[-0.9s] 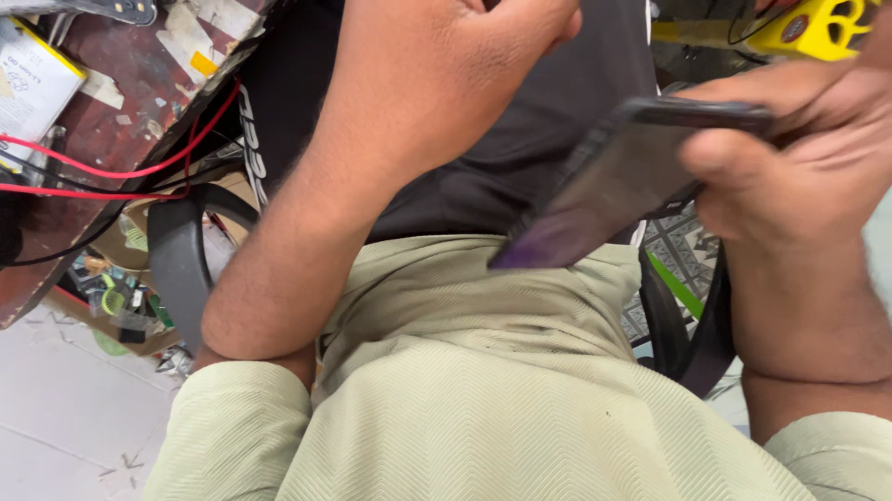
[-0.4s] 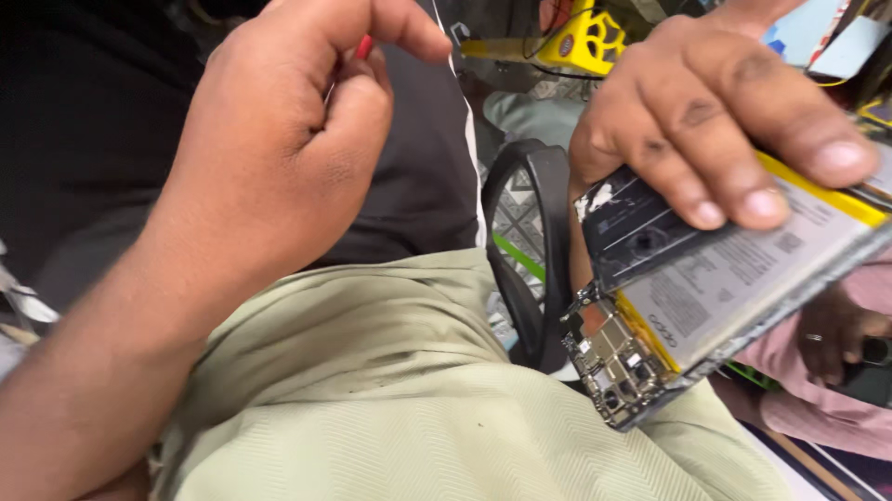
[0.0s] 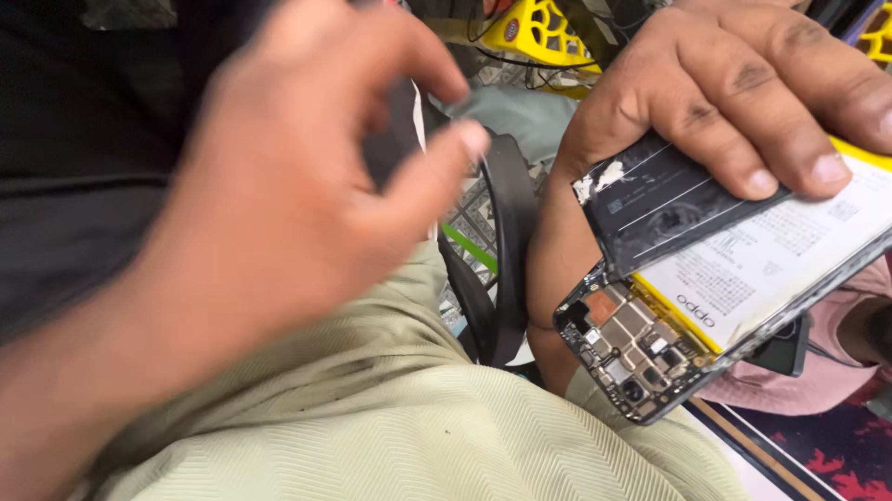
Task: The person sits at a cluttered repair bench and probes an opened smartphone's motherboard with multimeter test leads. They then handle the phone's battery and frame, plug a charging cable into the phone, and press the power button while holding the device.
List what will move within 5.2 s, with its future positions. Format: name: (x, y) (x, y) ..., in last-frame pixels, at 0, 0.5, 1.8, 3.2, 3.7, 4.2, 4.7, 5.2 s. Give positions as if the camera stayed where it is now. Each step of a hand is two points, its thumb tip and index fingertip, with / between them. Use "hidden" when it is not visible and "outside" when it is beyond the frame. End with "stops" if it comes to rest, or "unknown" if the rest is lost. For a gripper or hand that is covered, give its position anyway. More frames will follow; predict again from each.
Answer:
opened Oppo smartphone: (725, 271) (692, 249) (552, 291) (671, 289) (555, 232) (519, 203) (476, 121) (311, 165)
red charging cable: (438, 64) (584, 113) (491, 192) (603, 128) outside outside outside outside
left hand: (456, 138)/(438, 91) (526, 390)/(555, 304) (483, 324)/(496, 311) (528, 328)/(544, 308) (495, 272)/(500, 246) (487, 243)/(469, 241) (291, 132)/(342, 51) (165, 21)/outside
right hand: (821, 100)/outside (786, 123)/(817, 21) (721, 221)/(740, 195) (791, 212)/(805, 217) (669, 185)/(789, 78) (650, 154)/(770, 16) (591, 89)/outside (328, 124)/outside

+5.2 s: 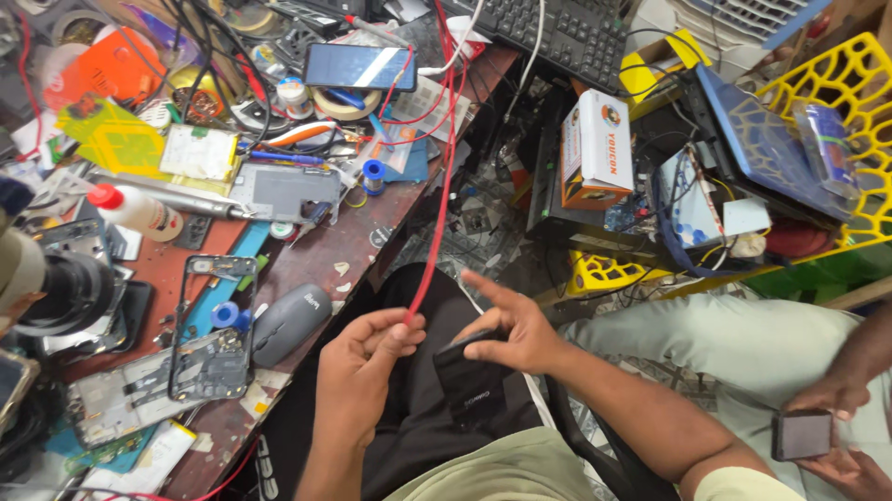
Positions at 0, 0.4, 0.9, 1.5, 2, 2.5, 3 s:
opened Oppo smartphone: (471, 379) (465, 384) (454, 382) (456, 381) (450, 386) (435, 361) (438, 345)
red charging cable: (443, 206) (426, 260) (433, 264) (431, 280) (437, 230) (437, 202) (445, 189)
left hand: (403, 326)/(407, 309) (419, 334)/(409, 293) (441, 334)/(425, 298) (443, 320)/(425, 290) (427, 333)/(420, 303) (419, 310)/(402, 275) (393, 317)/(396, 299)
right hand: (473, 352)/(469, 270) (474, 361)/(476, 271) (468, 369)/(468, 274) (468, 361)/(468, 270) (444, 365)/(447, 296) (425, 340)/(437, 244) (437, 316)/(449, 227)

